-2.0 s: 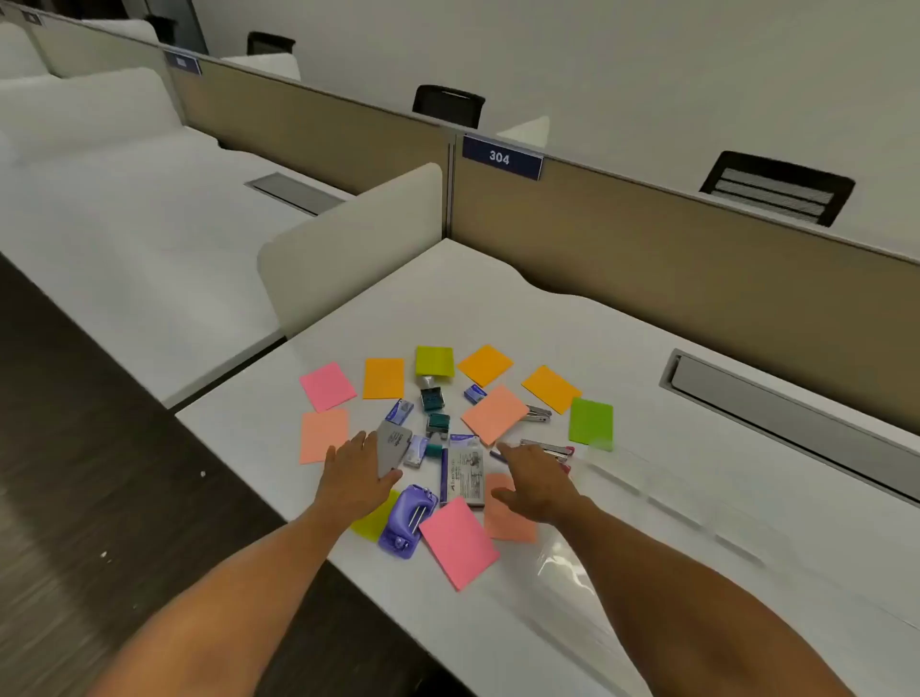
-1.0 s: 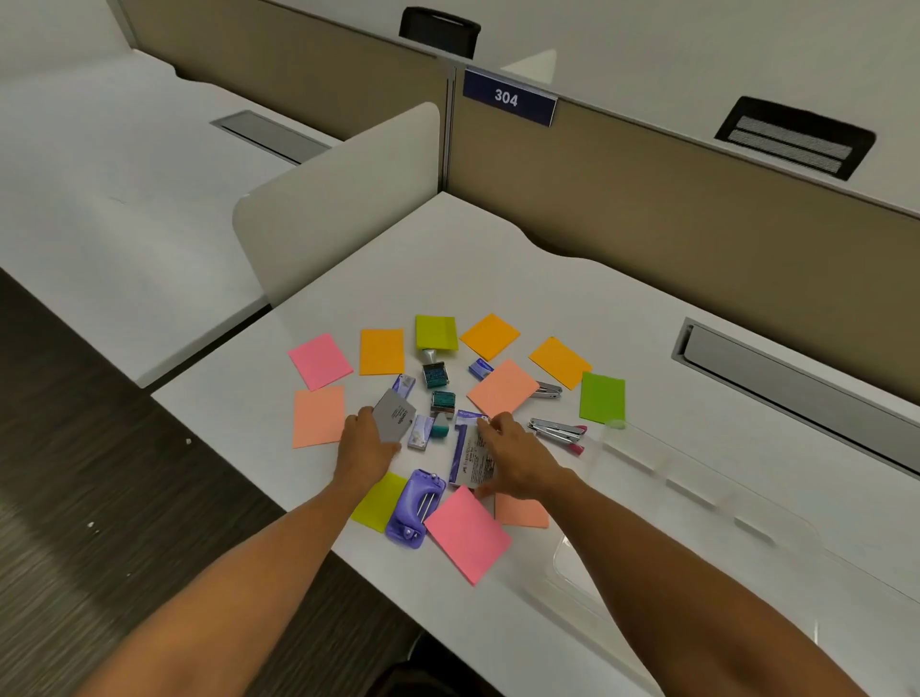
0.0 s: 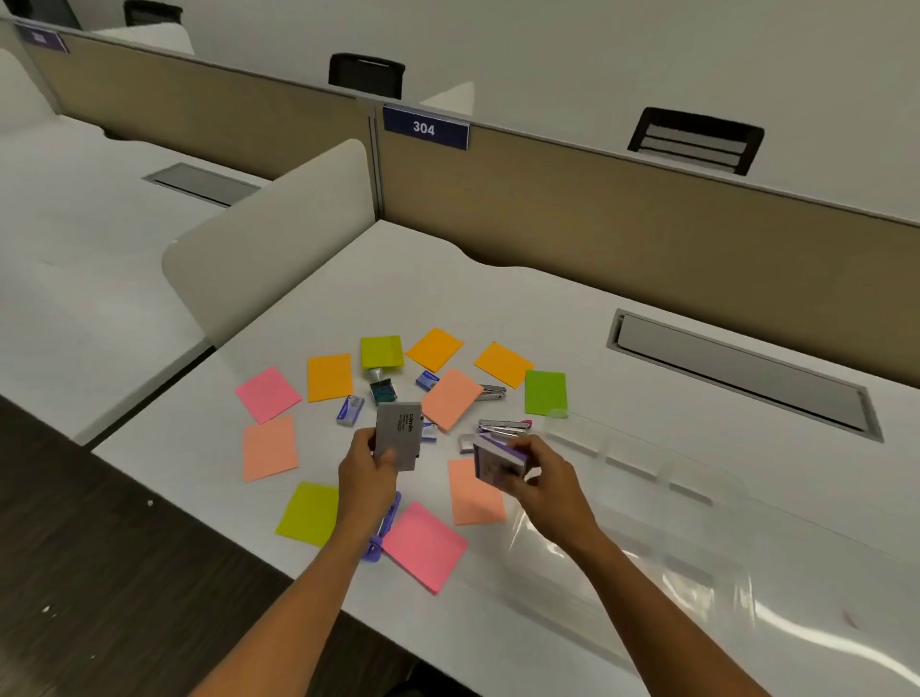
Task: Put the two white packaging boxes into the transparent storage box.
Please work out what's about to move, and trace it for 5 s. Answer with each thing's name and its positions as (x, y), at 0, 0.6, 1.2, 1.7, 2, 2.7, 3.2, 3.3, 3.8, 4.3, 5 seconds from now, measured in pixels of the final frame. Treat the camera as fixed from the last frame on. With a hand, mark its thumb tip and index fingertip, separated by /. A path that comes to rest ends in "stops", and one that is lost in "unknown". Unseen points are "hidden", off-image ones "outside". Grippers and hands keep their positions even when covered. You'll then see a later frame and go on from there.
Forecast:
flat grey-white box: (398, 434) (549, 468) (634, 563) (629, 565) (640, 606) (640, 606) hidden hidden hidden hidden hidden
white printed box with purple edge: (499, 460) (643, 507) (721, 567) (706, 569) (690, 562) (659, 560) (637, 567) (634, 566) (626, 565) (615, 574) (617, 565)
left hand: (387, 455)/(385, 435) (522, 471)/(522, 439) (617, 558)/(615, 517) (622, 579)/(617, 553) (640, 568)/(631, 537) (628, 522)/(627, 517) (621, 525)/(604, 504) (615, 527)/(604, 505) (606, 538)/(603, 517) (589, 529)/(583, 502) (552, 585)/(569, 537)
right hand: (499, 473)/(500, 449) (652, 511)/(664, 493) (731, 567)/(748, 557) (719, 571)/(736, 559) (714, 565)/(741, 545) (676, 574)/(688, 575) (662, 575)/(664, 566) (657, 570)/(664, 561) (642, 569)/(651, 560) (631, 575)/(639, 554) (576, 597)/(577, 575)

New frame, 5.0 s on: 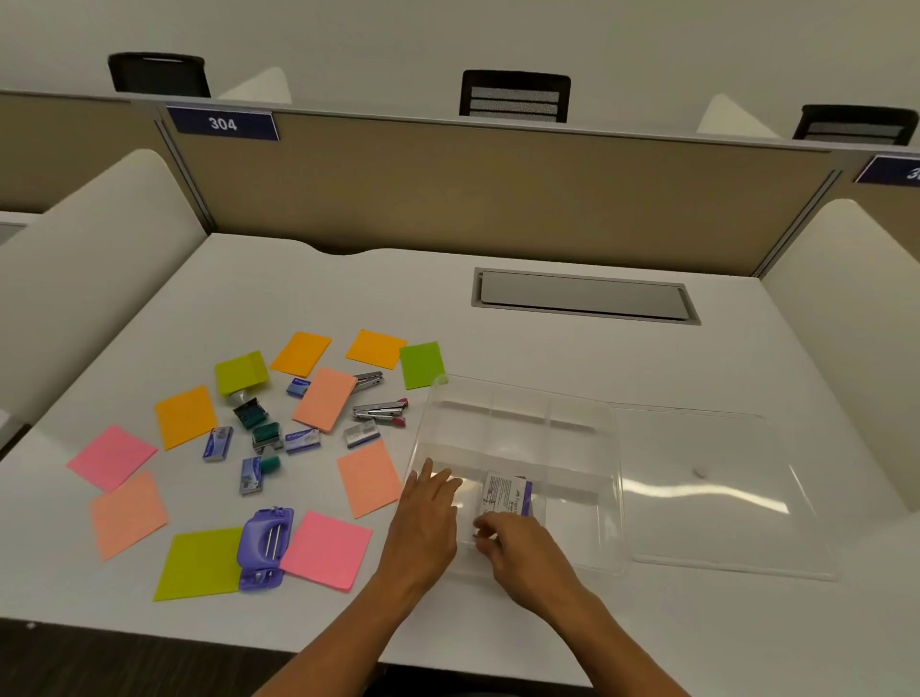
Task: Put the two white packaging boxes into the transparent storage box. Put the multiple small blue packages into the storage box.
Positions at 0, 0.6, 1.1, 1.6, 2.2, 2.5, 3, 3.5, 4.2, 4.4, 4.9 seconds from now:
small blue package: (250, 476) (250, 476) (250, 476) (250, 476) (261, 477) (251, 480) (325, 462) (427, 479) (443, 491) stops
small blue package: (361, 434) (361, 434) (361, 434) (361, 434) (354, 438) (342, 430) (392, 443) (471, 459) (454, 492) stops
left hand: (456, 539)/(461, 490) (453, 506)/(454, 463) (315, 512)/(295, 482) (257, 498)/(227, 480) (262, 495)/(253, 462) (265, 490)/(244, 469) (341, 474)/(324, 437) (435, 493)/(432, 446) (450, 498)/(450, 468) (450, 500)/(451, 466) (415, 480)/(410, 440)
right hand: (475, 541)/(475, 521) (454, 509)/(455, 484) (373, 483)/(375, 455) (330, 467)/(331, 432) (362, 447)/(354, 428) (343, 439)/(341, 427) (382, 431)/(384, 422) (458, 482)/(473, 442) (455, 523)/(465, 491) (451, 522)/(462, 488) (414, 495)/(417, 442)

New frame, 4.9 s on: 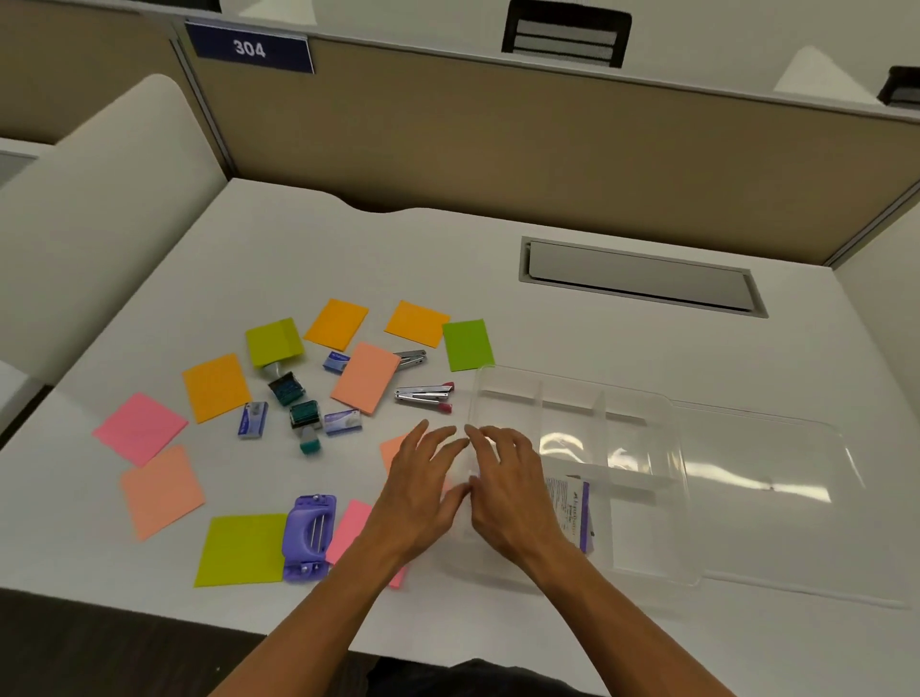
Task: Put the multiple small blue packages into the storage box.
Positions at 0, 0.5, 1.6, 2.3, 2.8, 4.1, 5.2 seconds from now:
small blue package: (253, 420) (253, 420) hidden (366, 451) (495, 500) (491, 528) (487, 528)
small blue package: (344, 421) (344, 421) (336, 466) (520, 471) (524, 512) (511, 531) (511, 531)
left hand: (472, 481)/(464, 434) (327, 446)/(307, 414) (264, 465)/(275, 448) (385, 462)/(369, 421) (498, 515)/(510, 455) (513, 508)/(522, 464) (328, 445)/(318, 412)
right hand: (466, 493)/(471, 437) (373, 457)/(366, 403) (351, 488)/(338, 453) (513, 493)/(517, 450) (508, 528)/(526, 482) (505, 494)/(509, 451) (364, 446)/(365, 400)

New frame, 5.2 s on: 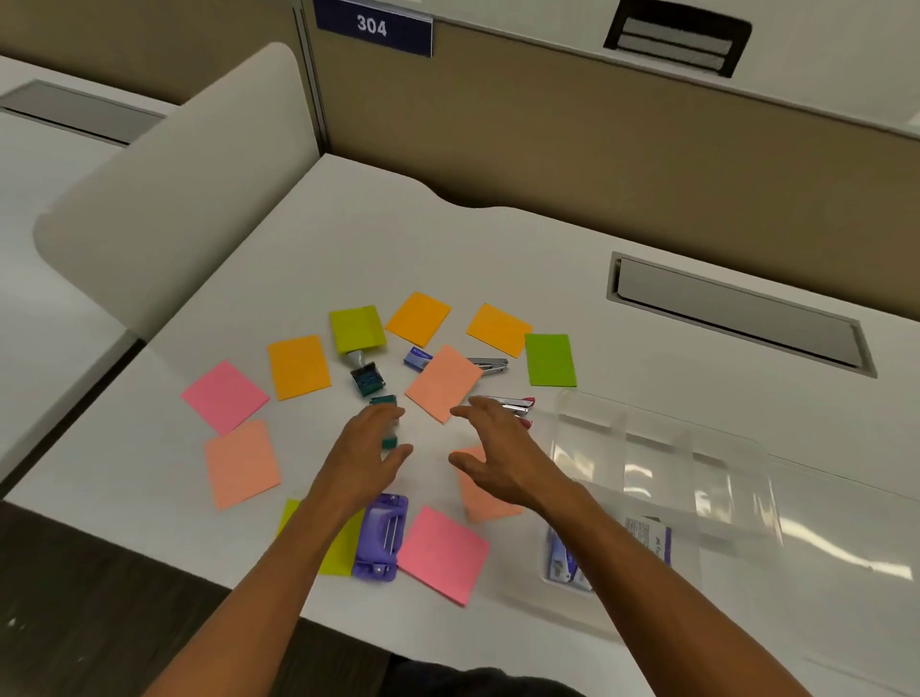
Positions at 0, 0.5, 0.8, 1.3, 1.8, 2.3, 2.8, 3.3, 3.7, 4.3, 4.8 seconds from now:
small blue package: (418, 359) (418, 359) (413, 357) (406, 355) (469, 380) (586, 495) (576, 549) stops
teal and grey stamp: (387, 418) (387, 418) (387, 418) (388, 422) (407, 423) (491, 430) (586, 455) (593, 448) (590, 453) (581, 442) (581, 442)
left hand: (410, 447)/(402, 411) (379, 465)/(366, 427) (402, 458)/(389, 413) (403, 454)/(397, 414) (423, 450)/(405, 398) (511, 467)/(499, 405) (604, 494)/(596, 441) (614, 483)/(604, 437) (613, 485)/(600, 435) (516, 470)/(512, 436) (417, 527)/(404, 488)
right hand: (450, 456)/(453, 407) (416, 401)/(421, 360) (411, 358)/(417, 340) (407, 357)/(420, 353) (457, 386)/(464, 360) (574, 500)/(587, 472) (565, 553)/(581, 527) (592, 533)/(601, 502) (596, 531)/(601, 499) (560, 505)/(560, 472) (498, 496)/(492, 462)

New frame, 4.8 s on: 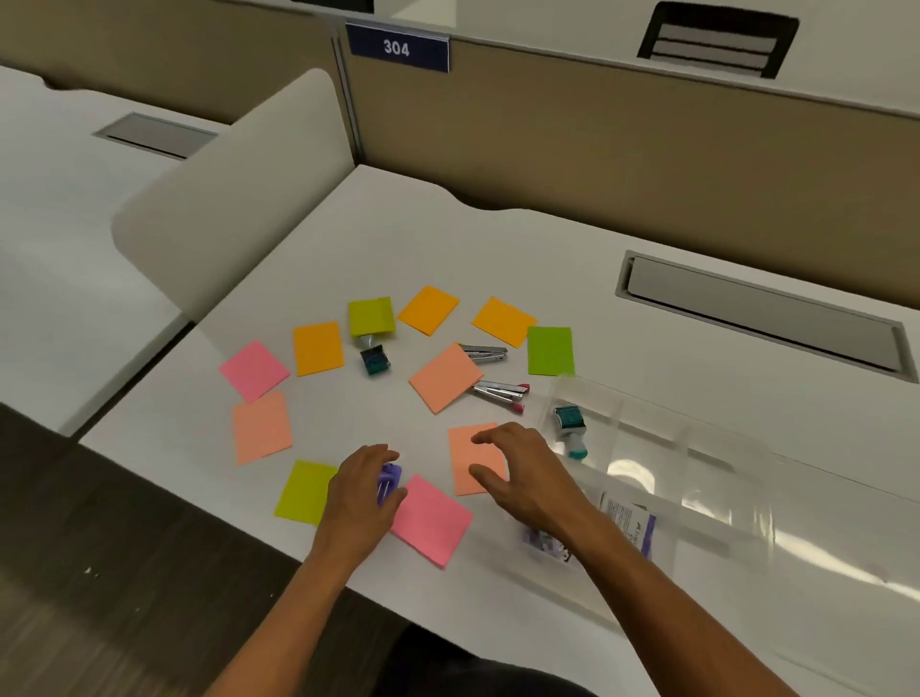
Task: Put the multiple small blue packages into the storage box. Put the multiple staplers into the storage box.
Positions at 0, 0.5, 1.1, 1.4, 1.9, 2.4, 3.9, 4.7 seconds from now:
silver stapler with pink tip: (500, 394) (500, 394) (478, 385) (477, 394) (493, 375) (586, 407) (703, 582) (710, 585)
silver stapler with yellow tip: (484, 354) (484, 354) (484, 354) (492, 364) (469, 330) (523, 347) (673, 584) (688, 574)
left hand: (404, 492)/(395, 456) (400, 452)/(391, 427) (481, 360)/(483, 332) (486, 368)/(486, 356) (472, 323)/(473, 308) (524, 336)/(529, 300) (705, 540)/(701, 524) (618, 466)/(621, 448)
right hand: (473, 463)/(473, 434) (468, 406)/(477, 377) (498, 402)/(494, 393) (499, 398)/(495, 396) (494, 371)/(505, 367) (591, 397)/(601, 389) (730, 566)/(725, 566) (623, 471)/(625, 444)

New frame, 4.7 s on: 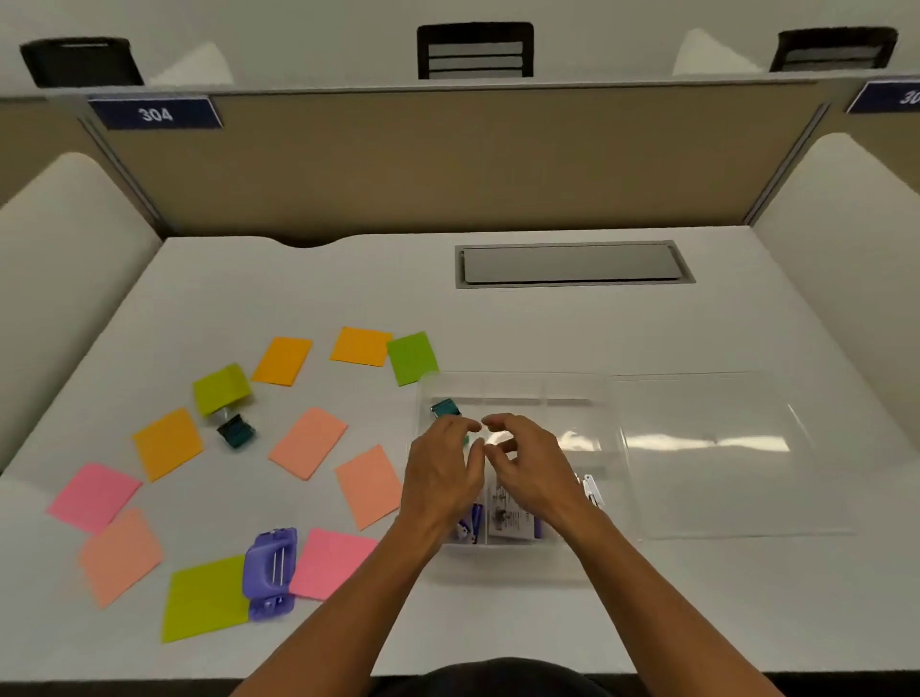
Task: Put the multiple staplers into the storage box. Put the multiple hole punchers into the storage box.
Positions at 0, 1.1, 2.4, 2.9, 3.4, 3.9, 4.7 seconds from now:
teal and grey stamp: (234, 428) (234, 428) (234, 428) (234, 428) (234, 428) (244, 434) (307, 401)
purple hole punch: (270, 572) (266, 566) (262, 535) (271, 533) stops
salmon sticky note pad: (369, 486) (369, 486) (369, 486) (369, 486) (369, 486) (358, 473) (349, 463)
left hand: (480, 438)/(481, 422) (273, 557)/(248, 546) (264, 525)/(254, 537) (249, 514)/(238, 514) (259, 444)/(233, 421) (262, 451)/(244, 426) (331, 418)/(300, 373)
right hand: (486, 441)/(483, 417) (306, 559)/(299, 520) (325, 586)/(318, 534) (320, 554)/(317, 506) (348, 510)/(349, 460) (352, 508)/(354, 443) (371, 478)/(365, 453)

